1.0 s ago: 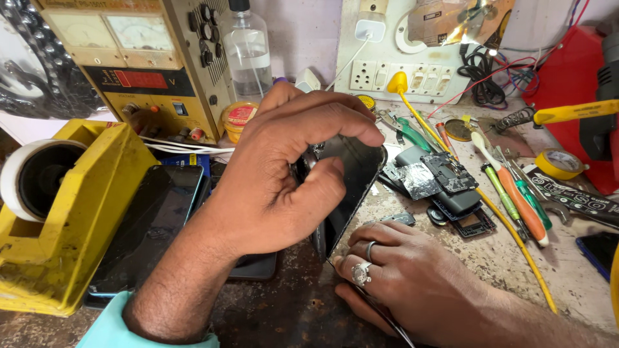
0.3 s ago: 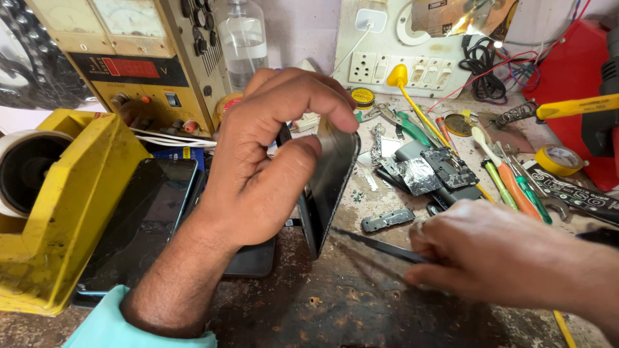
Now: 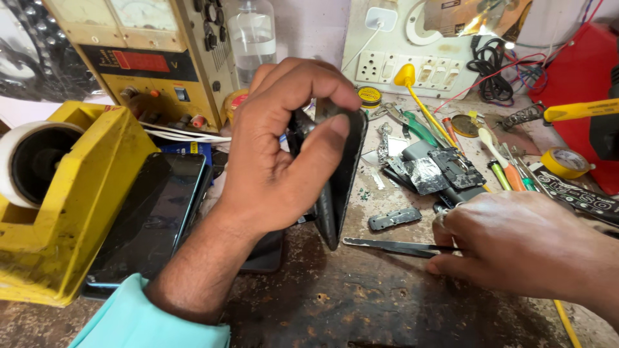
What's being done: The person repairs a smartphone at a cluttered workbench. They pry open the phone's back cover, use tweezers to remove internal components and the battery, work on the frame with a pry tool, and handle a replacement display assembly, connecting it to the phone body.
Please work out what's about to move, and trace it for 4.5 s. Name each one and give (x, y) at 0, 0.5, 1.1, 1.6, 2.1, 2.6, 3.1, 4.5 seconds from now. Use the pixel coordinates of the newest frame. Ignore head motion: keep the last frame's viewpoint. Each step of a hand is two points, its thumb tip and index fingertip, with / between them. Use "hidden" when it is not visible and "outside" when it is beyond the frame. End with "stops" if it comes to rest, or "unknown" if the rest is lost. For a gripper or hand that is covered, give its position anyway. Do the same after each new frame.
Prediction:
black smartphone body: (317, 198) (308, 181) (312, 172) (289, 135) (286, 124) (298, 117) (268, 121) (265, 122)
silver-backed phone display panel: (345, 174) (343, 178) (374, 175) (409, 164) (445, 188) (458, 165) (480, 180) (494, 175)
thin metal pry blade: (401, 248) (372, 240) stops
left hand: (334, 131)/(347, 109) (332, 148)/(357, 128) (329, 141)/(318, 51) (268, 123)/(282, 39) (256, 183)/(296, 40) (218, 116)/(291, 39) (138, 126)/(265, 45) (115, 104)/(236, 41)
right hand: (431, 272)/(456, 250) (362, 238)/(370, 150) (345, 240)/(336, 165) (359, 226)/(360, 153) (346, 236)/(354, 161) (349, 225)/(365, 162) (352, 226)/(389, 140) (376, 218)/(409, 132)

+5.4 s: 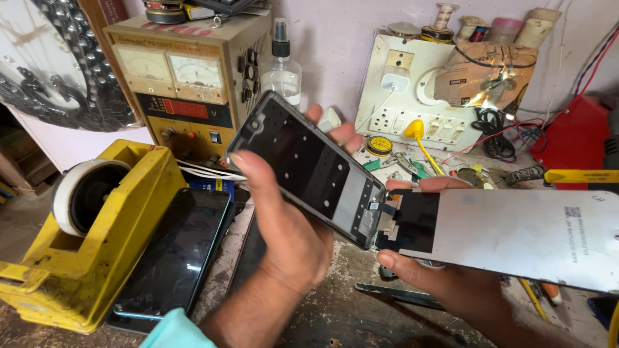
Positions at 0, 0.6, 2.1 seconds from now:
black smartphone body: (311, 170) (291, 172) (286, 173)
silver-backed phone display panel: (508, 235) (497, 253) (500, 240)
left hand: (223, 154)/(314, 115) (235, 172)/(313, 125) (226, 142)/(304, 123)
right hand: (385, 261)/(421, 188) (380, 274)/(417, 197) (386, 263)/(423, 194)

